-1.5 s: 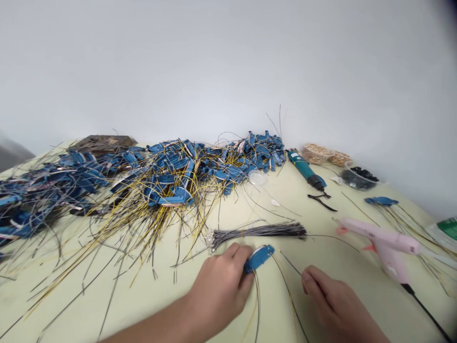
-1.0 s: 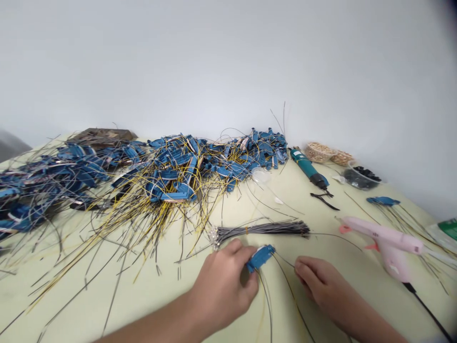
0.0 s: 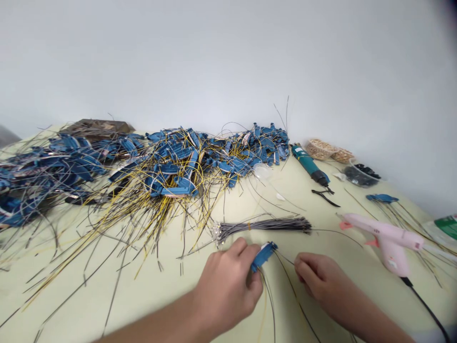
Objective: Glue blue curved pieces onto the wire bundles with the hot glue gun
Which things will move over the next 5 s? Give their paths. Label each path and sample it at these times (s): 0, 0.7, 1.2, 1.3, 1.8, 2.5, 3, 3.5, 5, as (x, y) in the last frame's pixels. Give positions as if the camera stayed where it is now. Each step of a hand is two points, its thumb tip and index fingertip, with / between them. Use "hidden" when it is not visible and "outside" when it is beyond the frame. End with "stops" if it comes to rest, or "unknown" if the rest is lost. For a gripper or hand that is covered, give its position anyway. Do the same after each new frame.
thin dark gray wire: (303, 271) (302, 272) (302, 271) (301, 272) (310, 289) (308, 291) (304, 296) (305, 297) (293, 302)
left hand: (252, 273)/(265, 256) (252, 273)/(264, 256) (252, 275)/(263, 259) (252, 275)/(263, 259) (252, 275)/(263, 258) (252, 279)/(261, 262) (252, 278)/(262, 264) (252, 275)/(262, 265) (244, 254)/(261, 241)
right hand: (298, 266)/(308, 282) (296, 266)/(307, 284) (292, 262)/(302, 282) (290, 260)/(301, 281) (281, 244)/(275, 248) (278, 245)/(276, 251) (280, 245)/(278, 253) (280, 244)/(280, 252) (276, 241)/(277, 246)

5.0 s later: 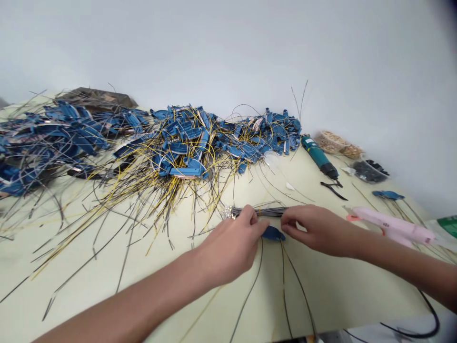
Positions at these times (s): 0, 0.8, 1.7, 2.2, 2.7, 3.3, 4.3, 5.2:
thin dark gray wire: (301, 284) (304, 288) (306, 292) (304, 291) (304, 292) (305, 293) stops
left hand: (256, 237)/(272, 226) (251, 243)/(270, 230) (248, 246)/(269, 231) (249, 245)/(268, 231) (248, 247)/(268, 230) (249, 245)/(269, 230) stops
right hand: (286, 227)/(286, 232) (279, 235)/(290, 237) (281, 235)/(289, 235) (278, 233)/(289, 236) (279, 232)/(288, 238) (278, 233)/(290, 237) (279, 234)/(289, 234) (281, 237)/(288, 233)

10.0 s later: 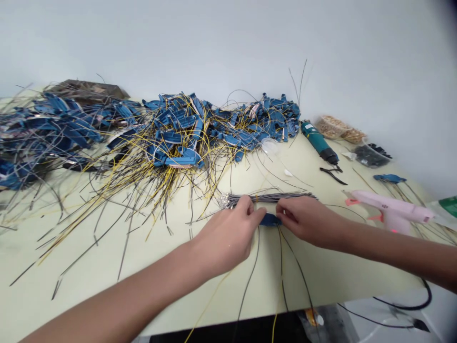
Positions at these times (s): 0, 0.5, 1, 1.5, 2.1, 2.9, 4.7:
blue curved piece with wire leads: (268, 220) (265, 217) (265, 217) (262, 214) (262, 214) (262, 213) (265, 214)
left hand: (250, 226)/(265, 213) (246, 220)/(261, 206) (245, 224)/(254, 219) (276, 322)/(275, 326) (270, 307)/(284, 328) (280, 323)/(278, 332) unknown

